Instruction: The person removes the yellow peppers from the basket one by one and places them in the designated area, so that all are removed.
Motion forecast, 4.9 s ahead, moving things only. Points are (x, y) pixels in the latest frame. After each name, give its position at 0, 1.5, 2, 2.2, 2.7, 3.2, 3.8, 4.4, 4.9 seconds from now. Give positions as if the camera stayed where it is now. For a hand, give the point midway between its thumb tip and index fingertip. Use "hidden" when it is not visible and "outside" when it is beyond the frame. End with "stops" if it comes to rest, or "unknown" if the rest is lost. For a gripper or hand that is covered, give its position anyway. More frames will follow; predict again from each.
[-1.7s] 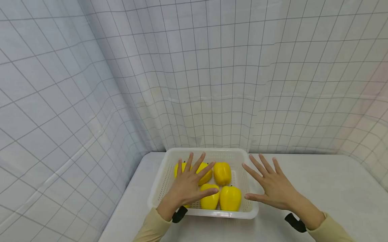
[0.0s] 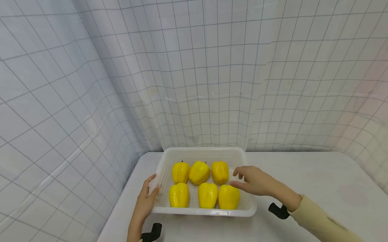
yellow bell pepper: (229, 198) (229, 198) (227, 197) (226, 198) (227, 198) (228, 197) (227, 189) (226, 179) (236, 169)
right hand: (225, 181) (215, 192) (212, 189) (212, 189) (212, 193) (214, 192) (214, 183) (216, 173) (229, 163)

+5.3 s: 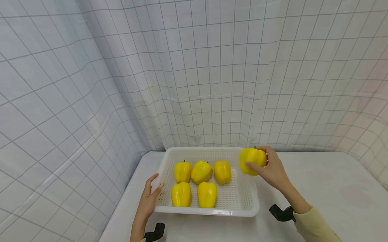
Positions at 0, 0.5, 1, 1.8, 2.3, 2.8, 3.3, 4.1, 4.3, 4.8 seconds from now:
yellow bell pepper: (252, 161) (265, 163) (268, 168) (266, 171) stops
right hand: (247, 156) (258, 158) (261, 163) (258, 165) (256, 163) (257, 163) (259, 163) (262, 162) (263, 159) (262, 154)

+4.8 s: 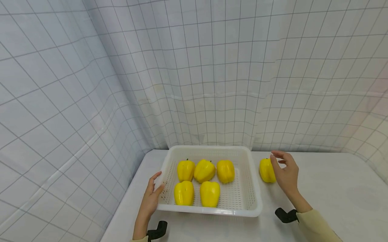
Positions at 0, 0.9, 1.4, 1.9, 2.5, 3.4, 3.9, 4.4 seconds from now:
right hand: (266, 154) (238, 157) (222, 159) (214, 159) (212, 164) (213, 168) stops

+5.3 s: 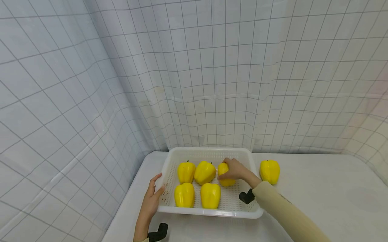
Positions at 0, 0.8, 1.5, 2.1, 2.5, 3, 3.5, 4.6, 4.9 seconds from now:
yellow bell pepper: (227, 174) (224, 168) (223, 167) (224, 165) (228, 161) (238, 157) (250, 156) (284, 156) (288, 158)
right hand: (214, 171) (213, 164) (212, 163) (214, 160) (219, 157) (229, 153) (243, 152) (277, 152) (281, 154)

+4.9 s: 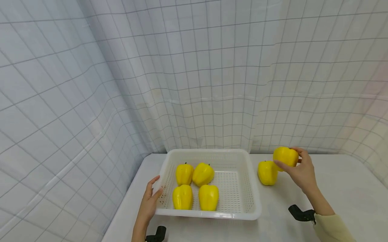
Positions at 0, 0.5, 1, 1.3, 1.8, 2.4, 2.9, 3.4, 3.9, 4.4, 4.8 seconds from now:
yellow bell pepper: (286, 159) (291, 161) (291, 166) (291, 169) stops
right hand: (279, 154) (283, 157) (285, 162) (285, 165) (284, 166) (283, 165) (285, 166) (287, 165) (295, 162) (288, 159) (270, 161)

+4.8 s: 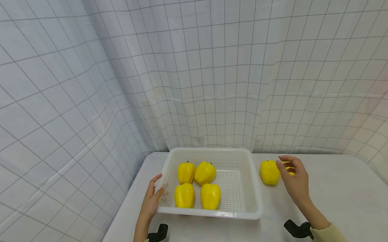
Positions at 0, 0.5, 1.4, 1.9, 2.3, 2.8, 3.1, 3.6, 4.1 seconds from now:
right hand: (273, 160) (246, 168) (216, 186) (208, 188) (204, 190) (202, 190) stops

